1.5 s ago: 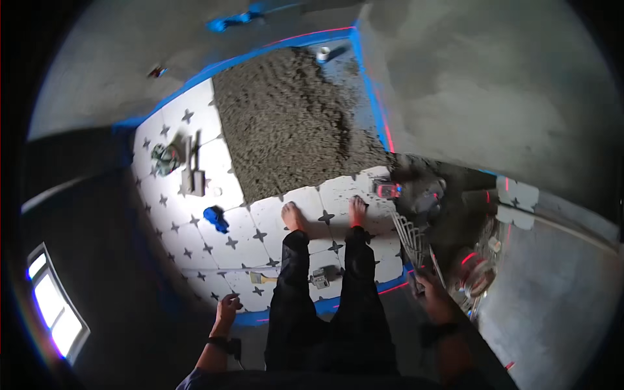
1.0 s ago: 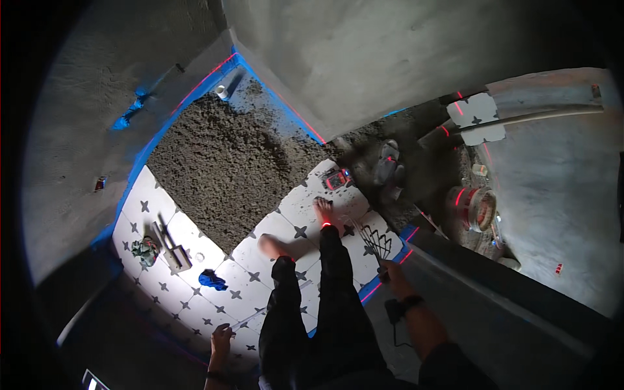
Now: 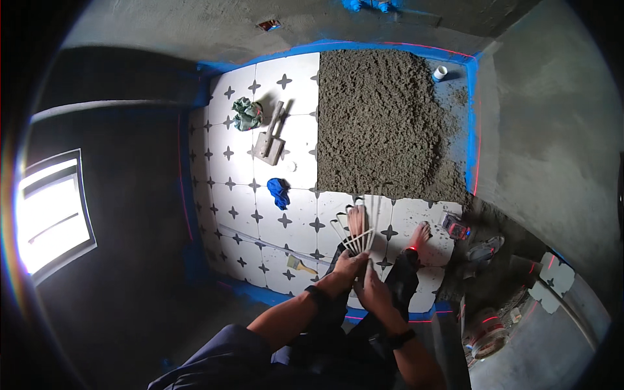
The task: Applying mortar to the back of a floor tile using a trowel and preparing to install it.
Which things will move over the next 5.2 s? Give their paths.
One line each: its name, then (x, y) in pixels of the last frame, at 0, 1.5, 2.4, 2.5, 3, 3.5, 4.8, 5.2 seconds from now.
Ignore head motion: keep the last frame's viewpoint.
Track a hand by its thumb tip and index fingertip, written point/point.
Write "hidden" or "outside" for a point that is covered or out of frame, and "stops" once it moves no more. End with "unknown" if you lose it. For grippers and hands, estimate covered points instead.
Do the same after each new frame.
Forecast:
white fan-shaped rake head: (357, 239) (495, 289) stops
left hand: (367, 252)/(364, 254) (305, 194)/(304, 196) unknown
right hand: (356, 282)/(373, 259) (402, 374)/(401, 372) (541, 284)/(539, 281) (546, 268)/(547, 266) (532, 312)/(532, 308) (580, 261)/(578, 254) (565, 282)/(562, 278) (539, 306)/(537, 303)

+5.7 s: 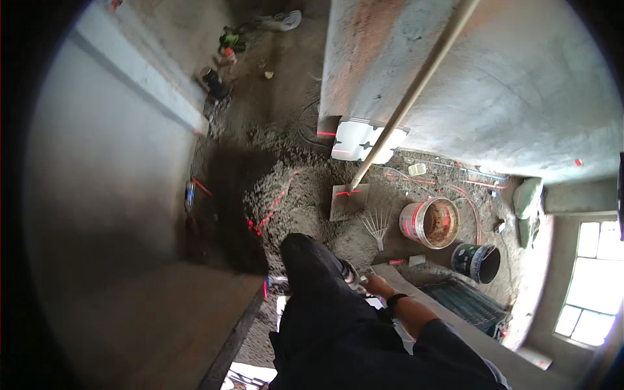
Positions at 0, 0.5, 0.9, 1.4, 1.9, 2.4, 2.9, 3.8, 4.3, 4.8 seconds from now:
white star-patterned floor tile with ribbed gray back: (367, 143) (367, 143) (367, 143) (368, 145) (368, 143) (369, 143) (370, 147) (376, 148) (350, 142) (293, 130)
left hand: (228, 354)/(234, 348) (243, 234)/(240, 229) (327, 140)/(325, 139) (335, 119)/(328, 127) (335, 119)/(327, 124) (336, 124)/(330, 130) (335, 129)/(342, 136) (354, 144)/(353, 140) (328, 135)/(332, 133) (262, 111)/(264, 107)
right hand: (363, 282)/(367, 279) (392, 239)/(395, 235) (364, 314)/(368, 313) (297, 329)/(295, 330) (302, 318)/(299, 320) (306, 314)/(302, 315) (309, 308)/(306, 310) (312, 299)/(308, 301) (290, 306)/(288, 308) (352, 272)/(350, 274)

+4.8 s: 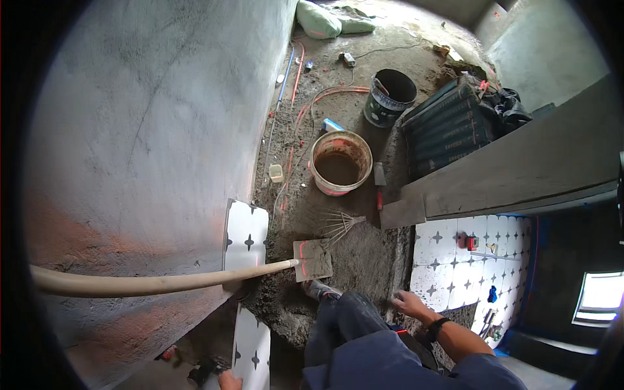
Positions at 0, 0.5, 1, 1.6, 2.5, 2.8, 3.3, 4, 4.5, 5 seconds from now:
white star-patterned floor tile with ribbed gray back: (253, 353) (313, 330) (416, 199) (428, 108) (360, 137) (355, 146) (344, 159) (338, 160) (332, 146) (340, 131)
left hand: (239, 376)/(235, 371) (276, 374)/(274, 366) (377, 258)/(380, 253) (315, 100)/(301, 101) (288, 145)/(282, 159) (292, 166)/(284, 182) (303, 184)/(294, 190) (312, 219)/(325, 214) (278, 172)/(293, 171) (292, 116)/(302, 128)
right hand: (393, 301)/(395, 297) (339, 329)/(341, 325) (403, 228)/(395, 235) (458, 170)/(448, 162) (415, 156)/(407, 160) (399, 170)/(396, 176) (394, 195)/(396, 205) (355, 146)/(358, 153) (362, 141)/(362, 151) (376, 128)/(376, 139)

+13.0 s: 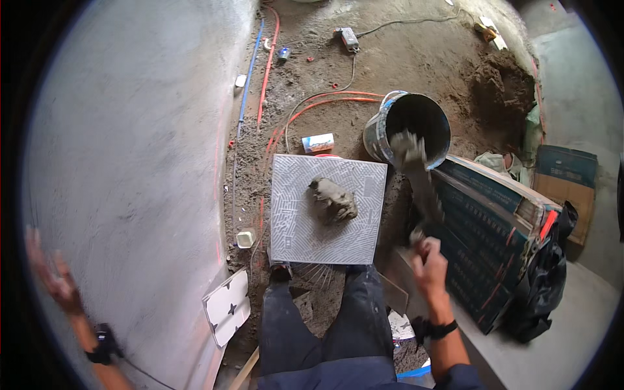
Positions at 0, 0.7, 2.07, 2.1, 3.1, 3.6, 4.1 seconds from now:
wood-handled rectangular trowel: (424, 195) (356, 221) (310, 262) (319, 264) (362, 264) (324, 259) (372, 258)
left hand: (67, 265)/(50, 241) (271, 267)/(266, 258) (273, 247)/(276, 242) unknown
right hand: (409, 249)/(418, 243) (373, 242)/(372, 253) (322, 278)/(329, 283) (331, 277)/(340, 279) (356, 288)/(365, 289) (320, 286)/(328, 286) (367, 285)/(371, 284)

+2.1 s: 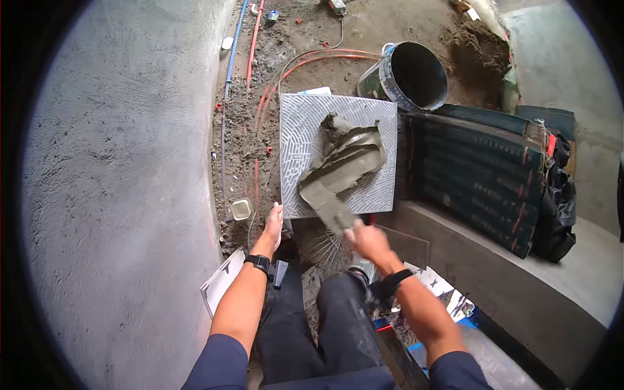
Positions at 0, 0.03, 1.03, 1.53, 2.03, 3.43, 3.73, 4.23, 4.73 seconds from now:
wood-handled rectangular trowel: (331, 211) (342, 211) (385, 209) (341, 212) (392, 204) (329, 230) (306, 230) (308, 201) (314, 180)
right hand: (350, 226)/(357, 233) (359, 224)/(368, 226) (383, 236)/(392, 238) (340, 243)/(348, 242) (392, 234)/(393, 234) (351, 250)/(355, 254) (330, 249)/(335, 251) (332, 218)/(337, 221) (326, 211)/(337, 212)

